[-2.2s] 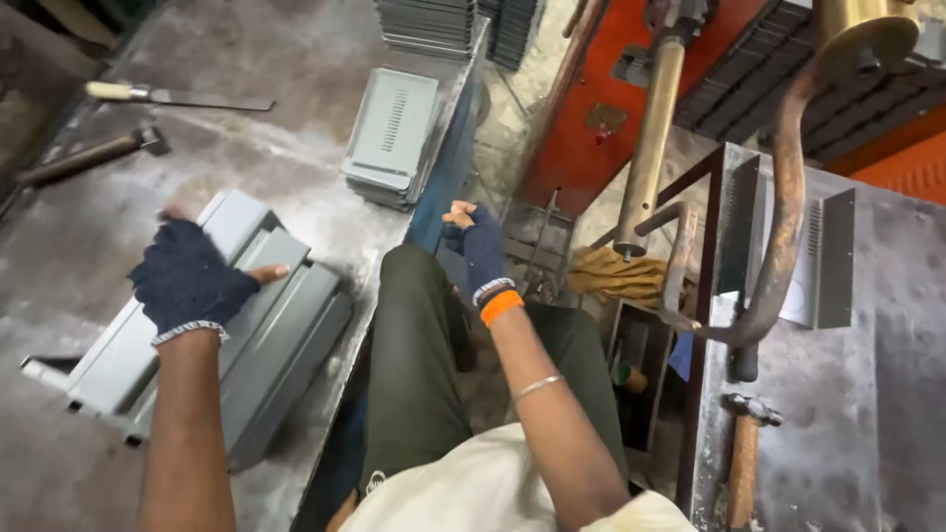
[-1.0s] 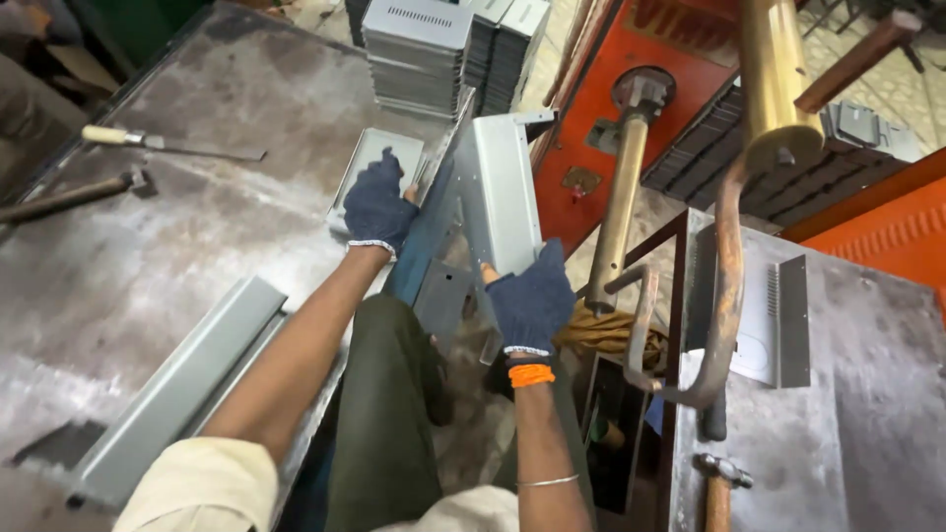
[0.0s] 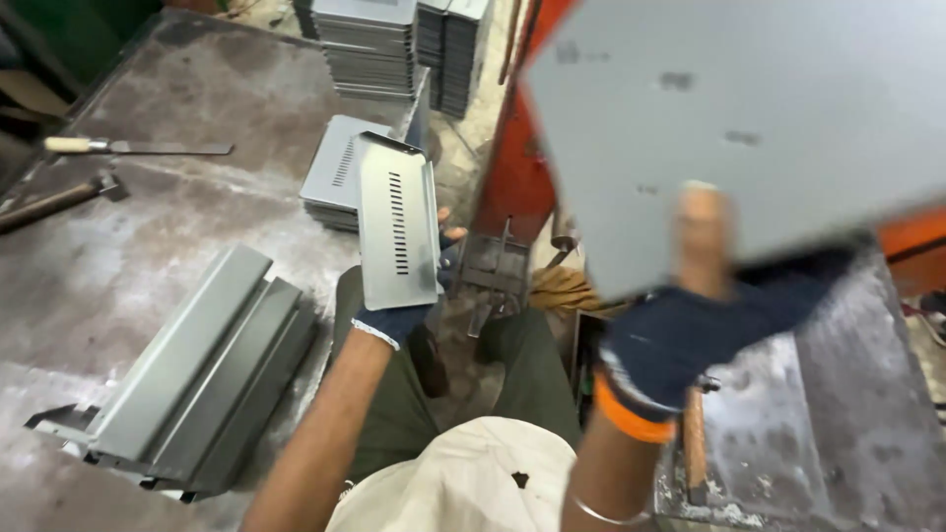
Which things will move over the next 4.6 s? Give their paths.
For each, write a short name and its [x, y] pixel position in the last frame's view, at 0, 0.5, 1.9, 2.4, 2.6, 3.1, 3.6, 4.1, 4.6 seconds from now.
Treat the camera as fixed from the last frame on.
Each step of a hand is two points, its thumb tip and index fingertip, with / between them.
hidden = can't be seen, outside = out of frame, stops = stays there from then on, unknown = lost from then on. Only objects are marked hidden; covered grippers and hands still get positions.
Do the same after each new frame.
grey folded sheet-metal chassis: [739, 130] [734, 264] [685, 253] [689, 219] [690, 215] [684, 236] [681, 237] [684, 234] [690, 224]
grey vented end plate: [398, 222] [488, 266] [574, 268] [582, 221] [580, 218] [571, 239] [596, 310] [631, 325] [633, 323]
left hand: [389, 224]/[440, 211] [477, 269]/[524, 268] [604, 353]/[559, 237] [609, 308]/[568, 202] [606, 301]/[566, 199] [593, 318]/[557, 218] [551, 232]/[565, 198] [579, 261]/[599, 245] [579, 260]/[597, 251]
right hand: [706, 190]/[854, 177] [715, 326]/[715, 302] [642, 318]/[658, 305] [642, 276]/[651, 263] [648, 268]/[651, 264] [634, 295]/[636, 274] [691, 314]/[688, 298] [719, 296]/[706, 292] [714, 285]/[708, 286]

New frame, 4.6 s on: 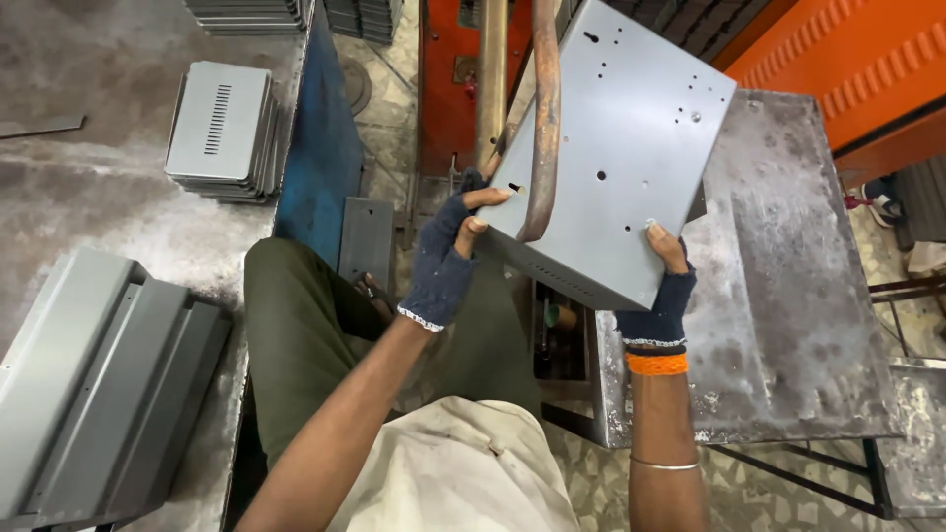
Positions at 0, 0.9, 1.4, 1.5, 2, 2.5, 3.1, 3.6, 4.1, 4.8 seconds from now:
grey folded sheet-metal chassis: [609, 151] [611, 137] [606, 142] [598, 137] [553, 131] [511, 109] [555, 132] [531, 262] [626, 199] [629, 202]
grey vented end plate: [554, 276] [587, 266] [580, 271] [562, 269] [524, 262] [473, 240] [518, 250] [462, 255] [489, 218] [494, 226]
left hand: [486, 213]/[508, 197] [547, 245]/[527, 182] [536, 254]/[503, 180] [520, 253]/[477, 173] [471, 253]/[444, 175] [422, 221]/[400, 154] [465, 219]/[438, 155] [518, 199]/[493, 156] [517, 239]/[498, 164] [518, 245]/[499, 172]
right hand: [643, 217]/[638, 217] [667, 207]/[646, 207] [671, 205]/[662, 199] [658, 200]/[648, 191] [617, 207]/[607, 194] [558, 199]/[540, 195] [596, 218]/[576, 201] [558, 200]/[555, 213] [568, 164]/[581, 180] [569, 177]/[589, 190]

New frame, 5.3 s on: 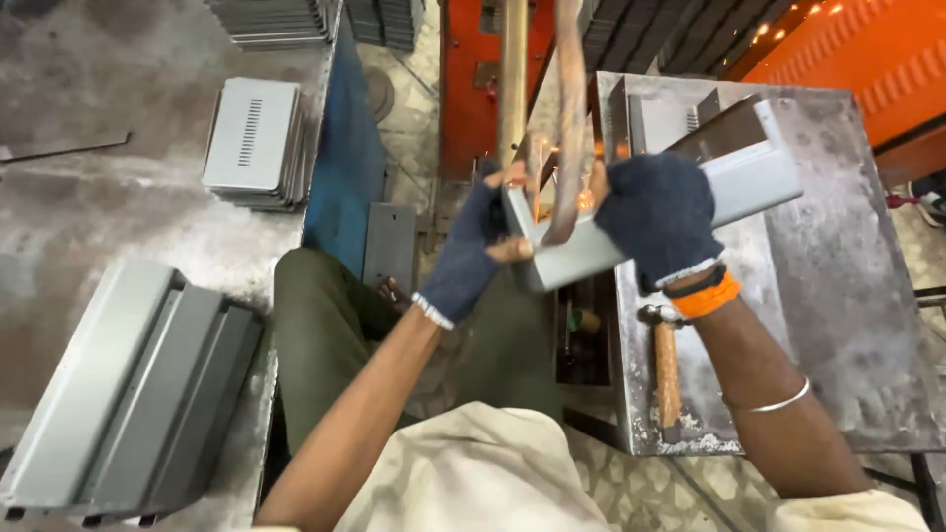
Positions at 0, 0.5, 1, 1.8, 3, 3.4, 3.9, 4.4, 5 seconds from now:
grey folded sheet-metal chassis: [653, 204] [640, 189] [642, 191] [519, 319] [431, 232] [412, 186] [416, 170] [414, 189] [428, 175]
grey vented end plate: [517, 233] [507, 217] [517, 230] [496, 305] [555, 285] [548, 250] [550, 238] [548, 255] [554, 235]
left hand: [542, 246]/[518, 164] [515, 194]/[520, 162] [471, 187]/[513, 165] [407, 252]/[446, 241] [504, 222]/[492, 232] [494, 189]/[483, 184] [505, 174]/[491, 167] [499, 201]/[491, 198] [516, 173]/[502, 170]
right hand: [595, 175]/[614, 189] [586, 162]/[603, 167] [588, 168]/[606, 173] [606, 261]/[603, 305] [541, 300]/[575, 226] [520, 267]/[565, 197] [531, 247]/[562, 187] [518, 274]/[555, 214] [566, 224]/[570, 195]

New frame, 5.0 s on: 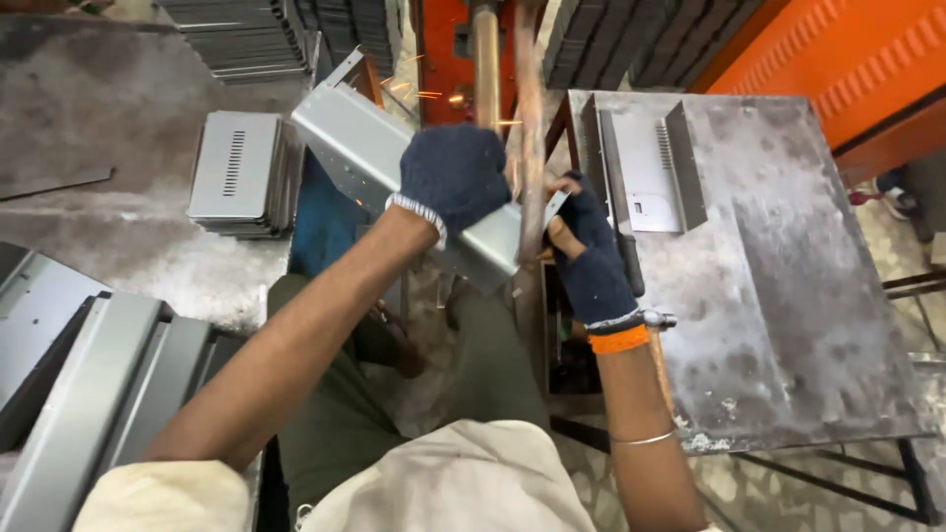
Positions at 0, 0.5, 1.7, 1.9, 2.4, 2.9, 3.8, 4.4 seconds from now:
grey folded sheet-metal chassis: [417, 180] [417, 223] [451, 357] [508, 381] [816, 402] [907, 367] [871, 366] [871, 366]
grey vented end plate: [541, 229] [544, 267] [565, 322] [617, 366] outside [805, 377] [784, 371] [784, 371]
ball-peen hammer with wooden handle: [659, 366] [659, 366] [640, 364] [662, 354] [670, 360] [681, 370] stops
flat file with black handle: [618, 199] [618, 199] [618, 199] [618, 199] [618, 199] [618, 199] [530, 228] [534, 289]
left hand: [501, 174]/[487, 172] [497, 208]/[477, 214] [492, 275]/[483, 300] [542, 296]/[506, 353] [846, 490]/[850, 422] [582, 370]/[571, 371] [502, 105]/[514, 130] [524, 170]/[538, 162]
right hand: [552, 218]/[554, 190] [604, 236]/[633, 223] [626, 352]/[637, 339] [654, 358]/[668, 323] outside/[905, 423] [758, 316]/[808, 316] [545, 356]/[525, 287] [535, 381]/[516, 368]

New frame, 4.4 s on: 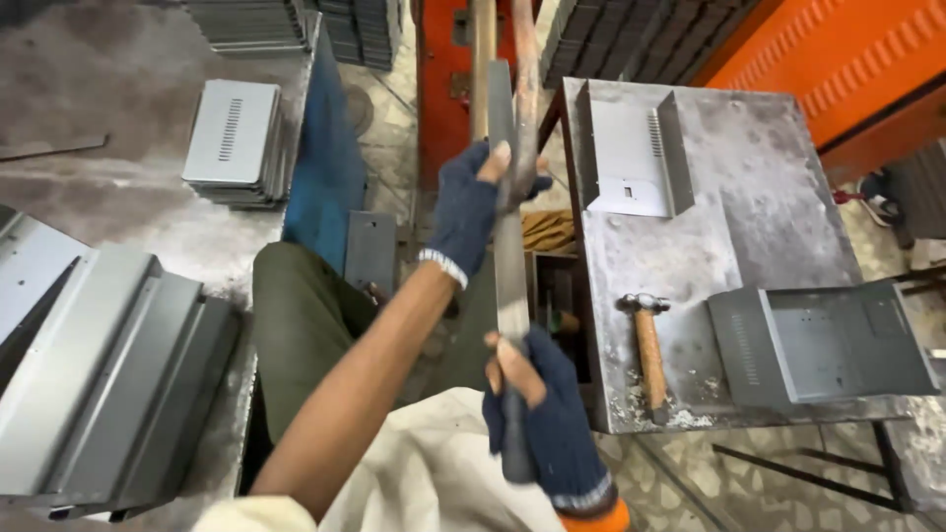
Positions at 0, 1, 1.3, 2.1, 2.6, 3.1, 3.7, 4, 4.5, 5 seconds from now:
grey folded sheet-metal chassis: [71, 366] [71, 366] [71, 366] [71, 366] [71, 366] [57, 361] [173, 181] [295, 156] [361, 180] [361, 194]
grey vented end plate: [231, 132] [231, 132] [231, 132] [231, 132] [231, 132] [231, 132] [231, 132] [231, 132] [223, 141] [210, 106]
flat file with black handle: [508, 266] [499, 227] [492, 250] [568, 197] [603, 199] [574, 187] stops
left hand: [504, 154]/[519, 149] [493, 115]/[505, 131] [487, 137]/[494, 156] [469, 81]/[473, 90] [381, 222]/[378, 220] [151, 361]/[17, 337] [279, 262]/[290, 211] [332, 214]/[317, 127] [282, 168]/[223, 141] [219, 118]/[219, 105]
right hand: [505, 350]/[488, 341] [492, 288]/[475, 285] [485, 324]/[468, 319] [544, 270]/[538, 272] [591, 257]/[611, 233] [472, 305]/[469, 290] [298, 242]/[287, 167] [350, 257]/[385, 163] [377, 260]/[414, 230] [372, 272]/[412, 247]

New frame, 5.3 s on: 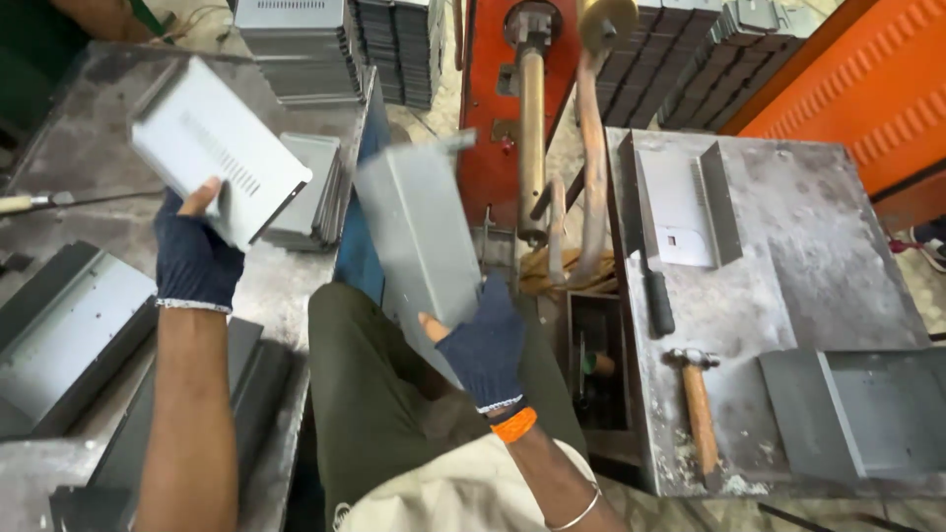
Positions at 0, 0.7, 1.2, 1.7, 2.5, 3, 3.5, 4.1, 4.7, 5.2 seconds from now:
grey folded sheet-metal chassis: [421, 251] [864, 244] [638, 250] [641, 256] [649, 264] [645, 262] [652, 221] [651, 210] [651, 208] [637, 221]
grey vented end plate: [222, 152] [432, 264] [442, 252] [468, 268] [503, 305] [516, 297] [527, 252] [528, 234] [530, 243] [543, 300]
left hand: [208, 192]/[202, 164] [419, 249]/[475, 230] [448, 239]/[474, 231] [467, 258]/[497, 265] [483, 294]/[504, 336] [506, 269]/[530, 290] [565, 327]/[502, 242] [566, 313]/[504, 210] [571, 325]/[503, 220] [504, 245]/[494, 224]
right hand: [428, 319]/[478, 282] [810, 304]/[813, 294] [622, 294]/[621, 292] [597, 332]/[581, 306] [607, 335]/[606, 307] [610, 332]/[612, 315] [611, 284]/[626, 262] [619, 267]/[617, 258] [613, 280]/[613, 263] [628, 283]/[634, 263]

